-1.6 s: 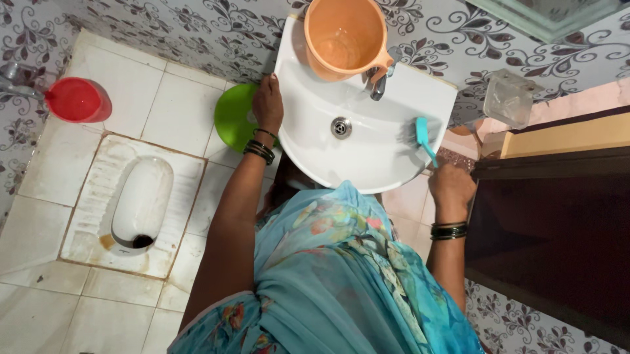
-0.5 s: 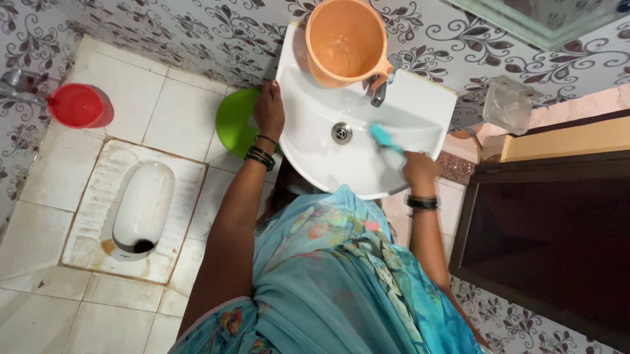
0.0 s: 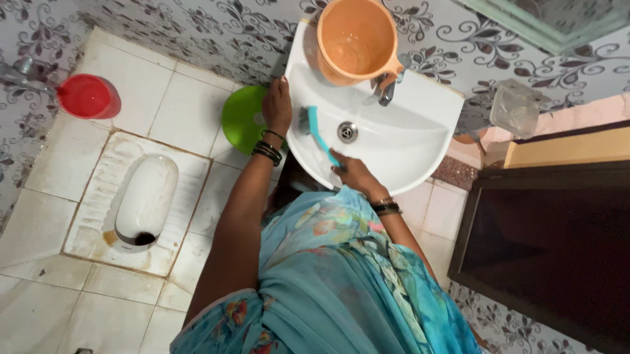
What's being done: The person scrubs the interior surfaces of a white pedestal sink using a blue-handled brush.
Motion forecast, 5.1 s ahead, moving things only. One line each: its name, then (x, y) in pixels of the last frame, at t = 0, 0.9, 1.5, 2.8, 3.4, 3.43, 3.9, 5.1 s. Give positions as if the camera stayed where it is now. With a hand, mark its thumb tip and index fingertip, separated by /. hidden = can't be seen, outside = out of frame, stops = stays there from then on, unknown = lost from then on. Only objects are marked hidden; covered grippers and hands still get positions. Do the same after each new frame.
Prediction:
turquoise scrub brush: (318, 139) (314, 143) (314, 111) (339, 174) (394, 174) (417, 164) (340, 158) (384, 144)
right hand: (342, 168)/(339, 151) (337, 174)/(333, 154) (333, 153)/(333, 131) (382, 199)/(370, 184) (418, 186)/(412, 179) (431, 182)/(427, 176) (369, 182)/(363, 169) (386, 171)/(389, 160)

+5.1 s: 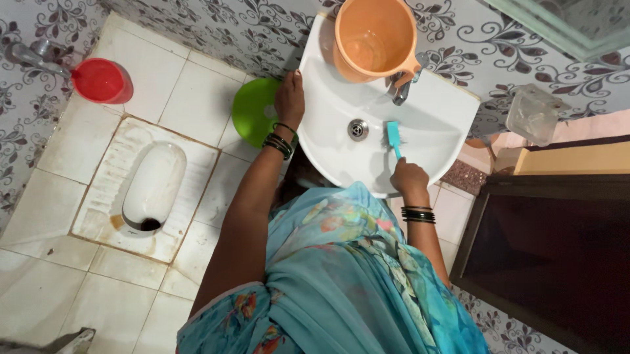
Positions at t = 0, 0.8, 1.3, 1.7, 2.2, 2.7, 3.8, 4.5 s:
turquoise scrub brush: (396, 144) (334, 140) (335, 145) (330, 141) (340, 146) (348, 146) (361, 138) (379, 129)
left hand: (298, 71)/(300, 78) (296, 69)/(298, 75) (294, 67)/(296, 74) (296, 67)/(296, 71) (299, 70)/(293, 78) (301, 68)/(296, 81) (276, 80)/(275, 82) (346, 191)/(346, 187)
right hand: (396, 171)/(400, 160) (358, 172)/(355, 153) (364, 173)/(359, 155) (358, 170)/(353, 151) (367, 172)/(360, 155) (374, 173)/(368, 154) (385, 164)/(382, 148) (394, 155)/(393, 138)

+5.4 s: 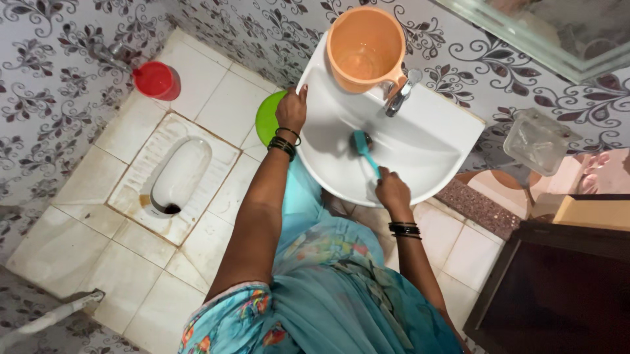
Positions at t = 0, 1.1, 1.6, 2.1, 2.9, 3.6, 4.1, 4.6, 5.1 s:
turquoise scrub brush: (367, 155) (351, 166) (342, 162) (358, 167) (380, 160) (389, 172) (424, 172) (454, 135) (458, 138)
right hand: (379, 183)/(380, 170) (363, 193)/(361, 176) (357, 191)/(356, 173) (365, 193)/(366, 175) (383, 187)/(380, 169) (393, 200)/(389, 181) (431, 198)/(434, 183) (445, 168)/(455, 154) (445, 172)/(456, 158)

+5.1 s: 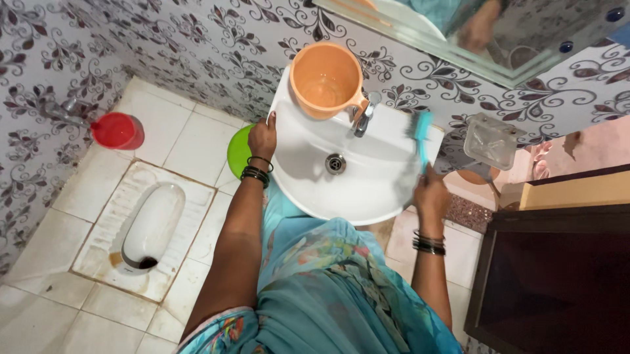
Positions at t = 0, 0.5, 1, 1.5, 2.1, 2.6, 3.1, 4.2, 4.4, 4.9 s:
turquoise scrub brush: (421, 145) (416, 146) (427, 152) (402, 186) (357, 187) (351, 185) (353, 176) (364, 201) (333, 204) (396, 132)
right hand: (417, 177)/(423, 162) (414, 180)/(421, 166) (420, 186)/(427, 171) (407, 209)/(406, 198) (362, 206)/(362, 195) (356, 206)/(356, 194) (357, 202)/(356, 187) (378, 219)/(373, 207) (363, 219)/(356, 206) (418, 170)/(417, 148)

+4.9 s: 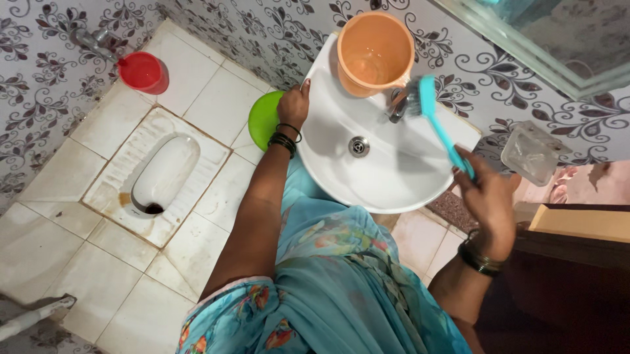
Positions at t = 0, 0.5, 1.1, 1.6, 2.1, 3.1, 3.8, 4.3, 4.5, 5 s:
turquoise scrub brush: (438, 127) (381, 69) (368, 70) (388, 54) (413, 49) (400, 71) (419, 137) (420, 131) (463, 160) (459, 161)
right hand: (452, 172)/(456, 149) (407, 89)/(404, 81) (397, 77)/(393, 75) (419, 86)/(416, 73) (438, 94)/(440, 75) (429, 119)/(432, 103) (422, 176)/(427, 163) (423, 170)/(428, 157) (447, 192)/(456, 180) (447, 194)/(456, 182)

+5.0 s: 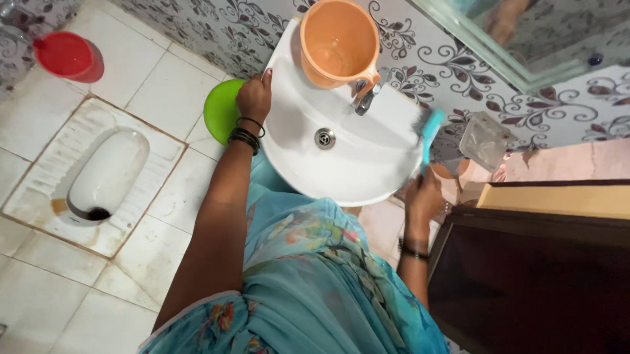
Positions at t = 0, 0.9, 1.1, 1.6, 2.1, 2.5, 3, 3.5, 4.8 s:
turquoise scrub brush: (427, 143) (397, 123) (432, 156) (412, 168) (362, 177) (301, 167) (315, 176) (300, 148) (286, 123)
right hand: (417, 176)/(424, 163) (400, 165)/(406, 153) (416, 187)/(426, 174) (404, 201)/(412, 187) (374, 200)/(370, 191) (332, 194)/(326, 180) (349, 202)/(341, 191) (325, 179)/(322, 166) (300, 160)/(300, 141)

